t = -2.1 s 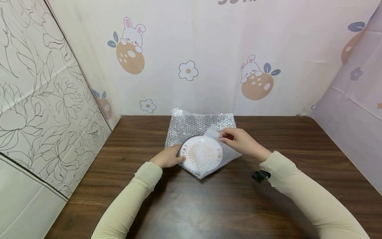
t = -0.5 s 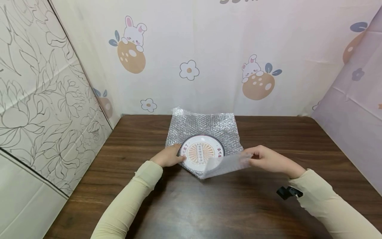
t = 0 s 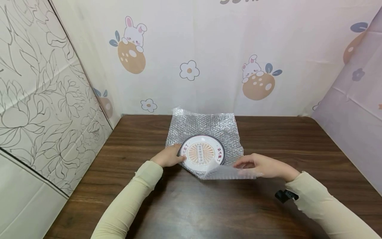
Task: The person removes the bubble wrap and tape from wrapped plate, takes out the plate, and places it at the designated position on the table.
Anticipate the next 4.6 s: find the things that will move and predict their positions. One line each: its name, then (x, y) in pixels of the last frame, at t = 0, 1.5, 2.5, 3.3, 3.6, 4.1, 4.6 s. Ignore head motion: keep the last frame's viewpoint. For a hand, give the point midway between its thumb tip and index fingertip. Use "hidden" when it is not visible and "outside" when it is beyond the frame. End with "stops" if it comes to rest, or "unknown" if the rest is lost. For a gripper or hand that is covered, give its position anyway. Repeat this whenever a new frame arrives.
right hand: (242, 171) (239, 182) (235, 163) (232, 155) stops

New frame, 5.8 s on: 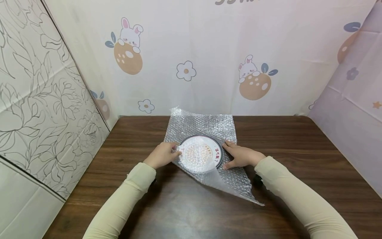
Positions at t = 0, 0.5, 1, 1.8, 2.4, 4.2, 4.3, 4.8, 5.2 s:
clear bubble wrap sheet: (205, 154) (206, 155) (206, 156) (205, 158) (204, 160) (203, 163) stops
left hand: (186, 150) (183, 148) (178, 150) (176, 159) (181, 167) (184, 171) (184, 168) (181, 159) (182, 160)

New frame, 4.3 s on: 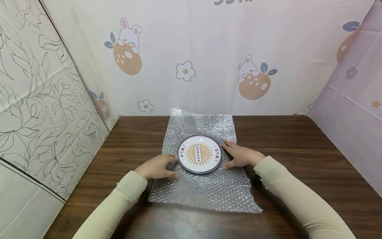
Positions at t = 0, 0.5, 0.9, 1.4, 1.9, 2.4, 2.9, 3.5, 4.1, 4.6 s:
left hand: (184, 168) (181, 159) stops

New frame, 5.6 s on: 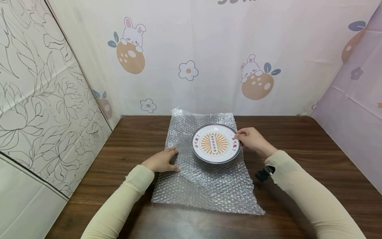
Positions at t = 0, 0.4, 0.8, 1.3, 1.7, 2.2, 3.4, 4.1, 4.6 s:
white plate with orange sunburst: (216, 143) (231, 140) (246, 138) (261, 140) (267, 143) (272, 146) (274, 151) stops
right hand: (242, 136) (257, 133) (273, 132) (287, 135) (294, 138) (300, 142) (302, 146) (303, 150) (303, 150)

